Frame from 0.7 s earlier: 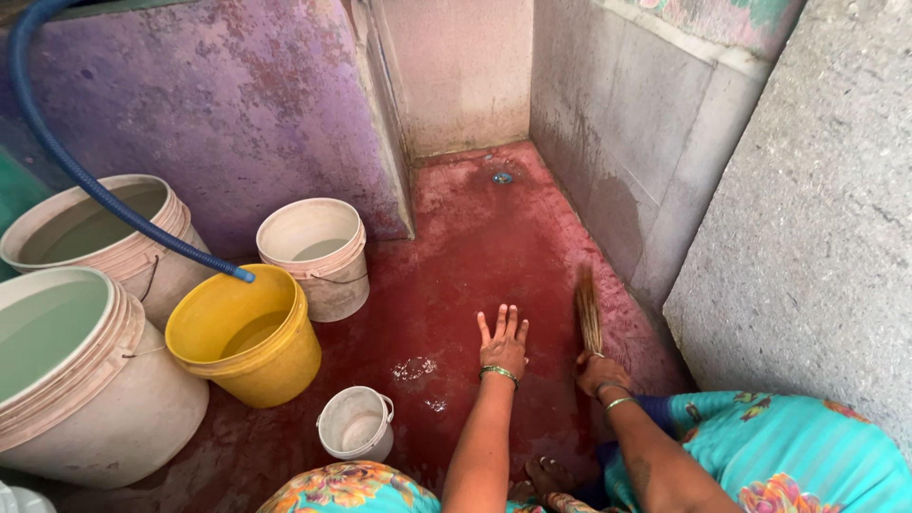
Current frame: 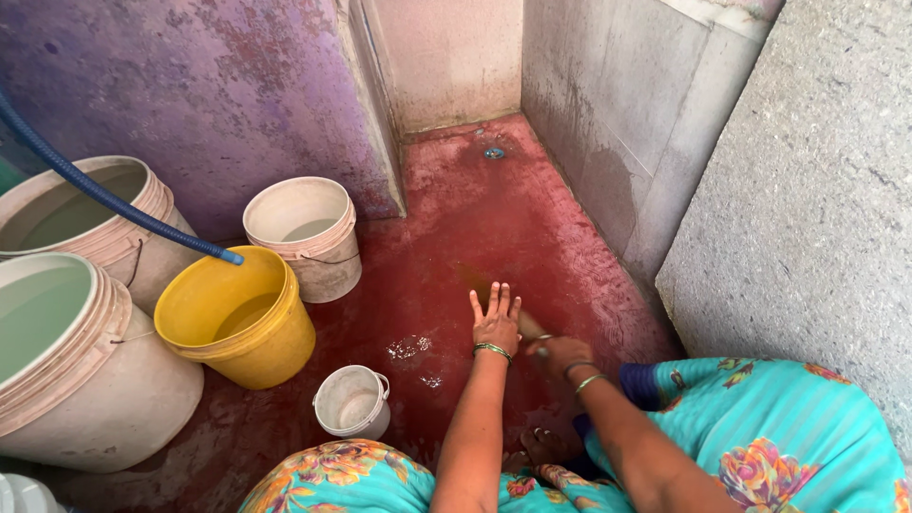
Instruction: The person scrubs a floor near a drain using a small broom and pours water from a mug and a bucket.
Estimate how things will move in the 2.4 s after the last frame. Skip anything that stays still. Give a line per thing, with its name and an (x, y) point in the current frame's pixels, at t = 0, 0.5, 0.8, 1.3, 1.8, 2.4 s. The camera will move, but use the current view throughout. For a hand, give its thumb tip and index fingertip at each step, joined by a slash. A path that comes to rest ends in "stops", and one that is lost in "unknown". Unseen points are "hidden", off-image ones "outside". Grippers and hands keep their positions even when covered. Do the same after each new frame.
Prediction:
small straw hand broom: (519, 318) (486, 317) (488, 312) (502, 309) (548, 305) (463, 325)
right hand: (545, 363)/(542, 353) (530, 375)/(520, 366) (550, 370)/(531, 356) (538, 367)/(524, 360) (562, 353)/(548, 344) (524, 379)/(517, 365)

